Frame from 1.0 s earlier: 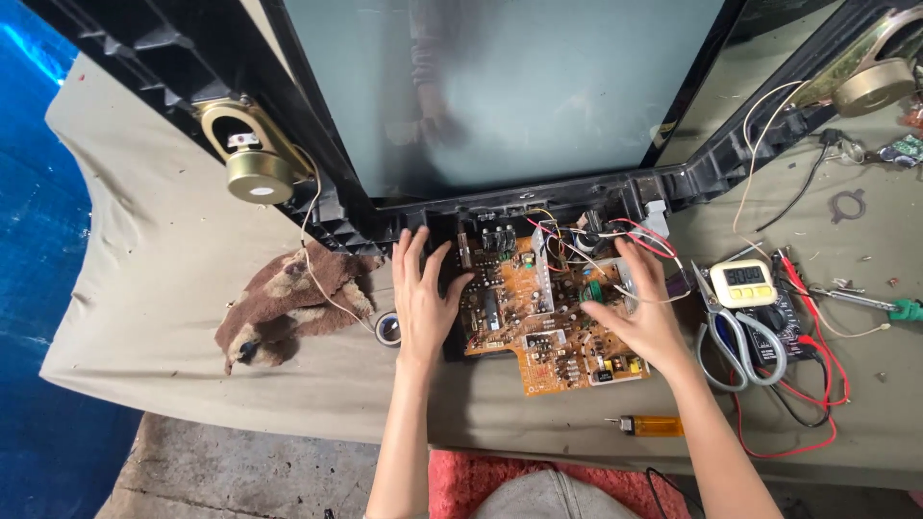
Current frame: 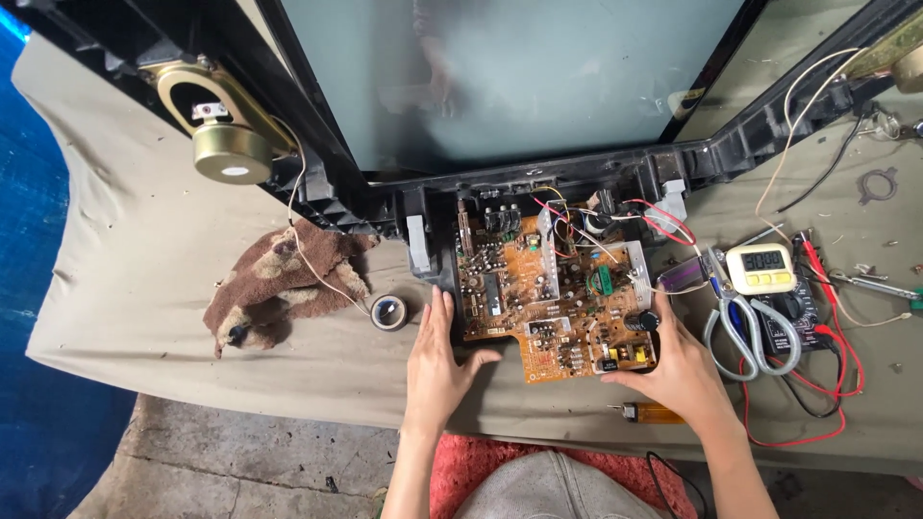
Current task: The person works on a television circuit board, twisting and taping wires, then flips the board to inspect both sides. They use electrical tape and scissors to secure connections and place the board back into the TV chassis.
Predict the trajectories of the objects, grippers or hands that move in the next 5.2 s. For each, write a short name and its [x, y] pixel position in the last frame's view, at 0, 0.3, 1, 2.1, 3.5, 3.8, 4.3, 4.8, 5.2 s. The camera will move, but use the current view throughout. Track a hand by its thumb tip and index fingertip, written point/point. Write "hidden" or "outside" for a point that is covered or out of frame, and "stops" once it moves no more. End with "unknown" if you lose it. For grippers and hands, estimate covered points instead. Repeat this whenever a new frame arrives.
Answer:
left hand: [501, 359]/[436, 292] [488, 341]/[430, 287] [490, 340]/[439, 290] [440, 340]/[441, 324] [510, 380]/[508, 346] [500, 376]/[502, 347] [492, 357]/[497, 352] [538, 331]/[534, 314] [541, 331]/[535, 312]
right hand: [605, 383]/[663, 287] [607, 379]/[662, 289] [604, 386]/[651, 307] [695, 360]/[690, 346] [663, 354]/[657, 346] [580, 339]/[583, 325] [570, 333]/[564, 315] [572, 330]/[567, 311] [739, 328]/[738, 310]

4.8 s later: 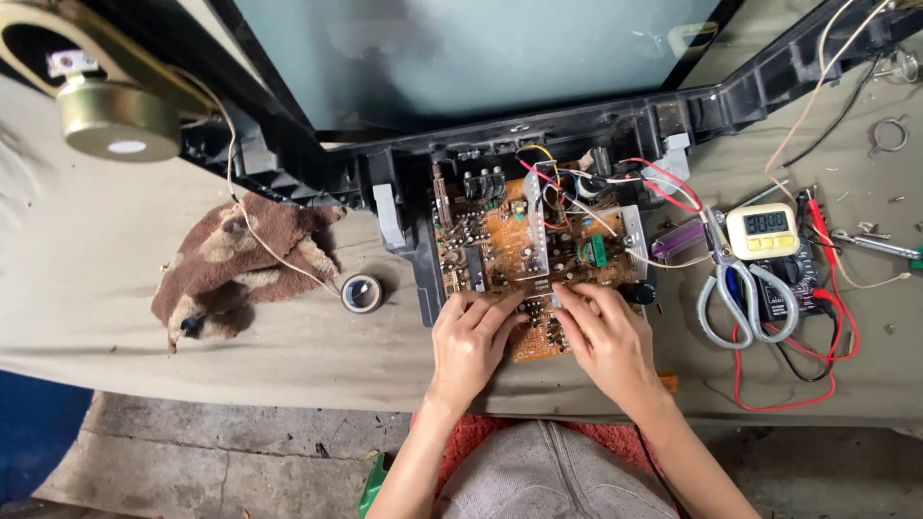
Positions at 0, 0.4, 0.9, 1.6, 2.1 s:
right hand: [561, 309]/[555, 289] [741, 301]/[741, 283] [902, 300]/[899, 280] [721, 289]/[743, 273] [708, 291]/[744, 295]

